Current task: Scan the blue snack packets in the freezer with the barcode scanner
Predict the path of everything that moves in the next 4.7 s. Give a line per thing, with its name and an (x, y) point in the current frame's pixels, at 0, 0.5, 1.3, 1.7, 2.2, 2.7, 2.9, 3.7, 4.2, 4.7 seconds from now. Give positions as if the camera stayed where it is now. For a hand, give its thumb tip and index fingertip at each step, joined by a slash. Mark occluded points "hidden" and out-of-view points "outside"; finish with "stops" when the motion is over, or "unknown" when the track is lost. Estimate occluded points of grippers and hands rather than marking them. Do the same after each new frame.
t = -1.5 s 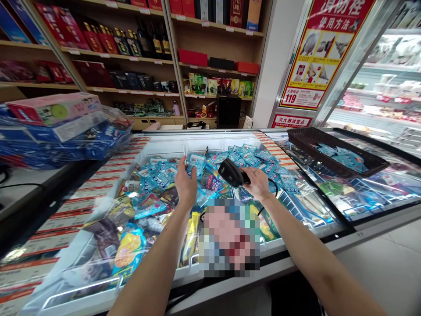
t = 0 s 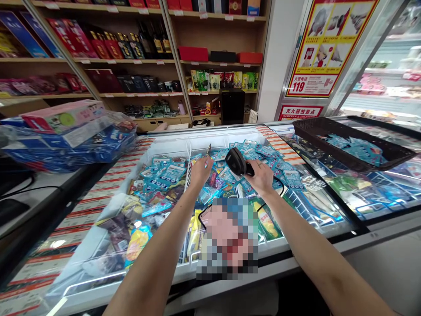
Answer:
black barcode scanner: (238, 162) (237, 164) (235, 166) (232, 173) stops
blue snack packet: (207, 164) (213, 168) (207, 166) (205, 166) (204, 166) (205, 166) (205, 166) (206, 166) (187, 168) (181, 172)
left hand: (213, 160)/(212, 160) (219, 164)/(219, 165) (210, 167)/(201, 158) (202, 168)/(194, 165) (202, 168)/(194, 165) (204, 169)/(195, 165) (204, 169)/(196, 166) (205, 169)/(197, 165) (189, 169)/(179, 161) (191, 178)/(193, 173)
right hand: (243, 170)/(247, 163) (243, 171)/(245, 163) (242, 173)/(244, 166) (240, 178)/(239, 170) stops

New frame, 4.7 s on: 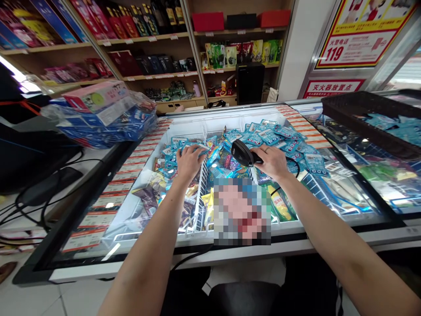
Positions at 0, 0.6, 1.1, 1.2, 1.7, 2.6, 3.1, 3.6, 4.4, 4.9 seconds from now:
black barcode scanner: (244, 154) (251, 145) (256, 140) (256, 140) (254, 141) (254, 143) (245, 150) (243, 154) (243, 155) (247, 149)
blue snack packet: hidden hidden hidden hidden (223, 152) (214, 142) (212, 147) (216, 147) (214, 146) (199, 151)
left hand: (206, 156)/(208, 151) (202, 154)/(205, 149) (240, 157)/(233, 152) (241, 158)/(233, 151) (235, 155)/(226, 148) (209, 143)/(206, 141) (205, 145)/(207, 141) (208, 145)/(209, 139) (205, 146)/(208, 140) (194, 149)/(194, 144)
right hand: (254, 161)/(252, 151) (258, 153)/(259, 144) (262, 149)/(265, 140) (262, 149)/(265, 140) (259, 150)/(262, 142) (259, 151)/(262, 143) (255, 157)/(253, 147) (252, 161)/(250, 151) (253, 161)/(250, 151) (255, 157)/(255, 147)

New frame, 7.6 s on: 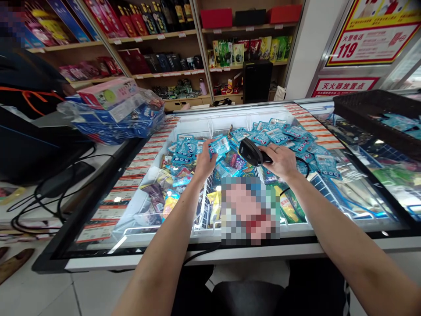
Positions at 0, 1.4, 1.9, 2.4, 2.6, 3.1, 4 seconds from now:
black barcode scanner: (253, 153) (251, 156) (254, 151) (260, 144) (263, 141) stops
blue snack packet: (220, 147) (221, 147) (207, 149) hidden hidden hidden hidden
left hand: (216, 155)/(214, 141) (216, 155)/(213, 142) (215, 154)/(213, 146) (206, 151)/(209, 146) (206, 149)/(208, 143) (225, 137)/(226, 130) (231, 144)/(222, 134)
right hand: (262, 160)/(260, 148) (260, 162)/(258, 153) (263, 157)/(261, 148) (267, 152)/(269, 143) (270, 150)/(272, 142) stops

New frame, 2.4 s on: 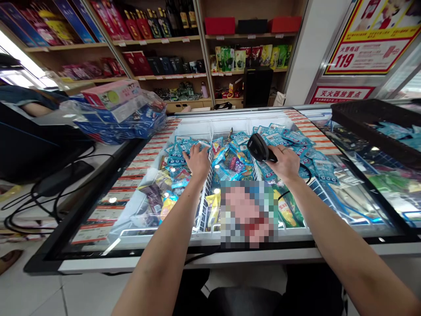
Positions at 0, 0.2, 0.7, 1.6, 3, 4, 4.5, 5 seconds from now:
black barcode scanner: (260, 148) (263, 145) (265, 145) (264, 145) (254, 155) stops
left hand: (206, 154)/(210, 148) (206, 151)/(209, 145) (226, 141)/(227, 133) (232, 147)/(223, 137) (223, 145)/(221, 142) stops
right hand: (267, 156)/(269, 148) (269, 154)/(272, 146) (271, 153)/(273, 145) (270, 153)/(273, 146) (264, 162)/(263, 152) stops

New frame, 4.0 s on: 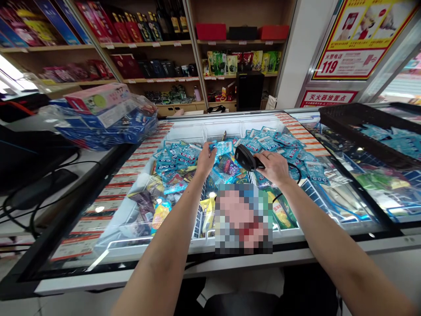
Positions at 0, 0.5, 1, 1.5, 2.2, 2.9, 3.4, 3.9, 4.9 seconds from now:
black barcode scanner: (247, 158) (247, 158) (247, 160) (252, 156) (260, 144) (260, 147) (257, 150) (248, 156) (243, 162)
blue snack packet: (222, 147) (223, 148) (224, 148) (211, 148) hidden hidden hidden hidden hidden
blue snack packet: hidden hidden hidden hidden hidden (246, 161) (230, 154) (218, 149) (220, 148)
left hand: (216, 149)/(215, 145) (216, 150)/(215, 146) (217, 150)/(216, 145) (206, 150)/(200, 142) (221, 163)/(222, 156) (262, 171)/(250, 162) (229, 155)/(226, 144) (220, 152)/(218, 144) (217, 151)/(216, 146)
right hand: (256, 166)/(255, 156) (256, 165)/(255, 155) (256, 166)/(255, 157) (260, 163)/(259, 154) (269, 153)/(269, 142) (269, 155)/(268, 146) (265, 158)/(264, 148) (259, 162)/(256, 152) (255, 168)/(249, 156)

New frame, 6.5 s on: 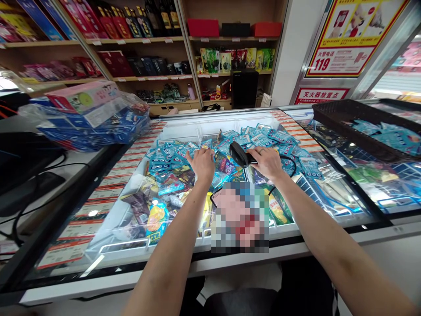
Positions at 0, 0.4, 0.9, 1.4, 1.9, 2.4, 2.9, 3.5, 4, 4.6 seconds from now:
black barcode scanner: (241, 155) (244, 150) (245, 149) (242, 156) (240, 157) (240, 158) (242, 156) (244, 153) (251, 144) (251, 143)
blue snack packet: hidden hidden (221, 148) (213, 148) (214, 148) (217, 147) (206, 146) (193, 156) hidden hidden
left hand: (213, 155)/(216, 155) (218, 149)/(216, 145) (227, 149)/(221, 141) (213, 151)/(205, 145) (213, 151)/(207, 144) (214, 152)/(210, 145) (207, 151)/(198, 138) (209, 156)/(213, 153) (208, 153)/(211, 148) (233, 149)/(235, 142)
right hand: (251, 161)/(249, 151) (253, 157)/(253, 147) (253, 156)/(253, 147) (251, 161)/(248, 151) (250, 163)/(248, 153) (250, 164)/(248, 154) (252, 162)/(248, 152) (253, 160)/(251, 150) (257, 153)/(259, 144) (256, 151)/(259, 143)

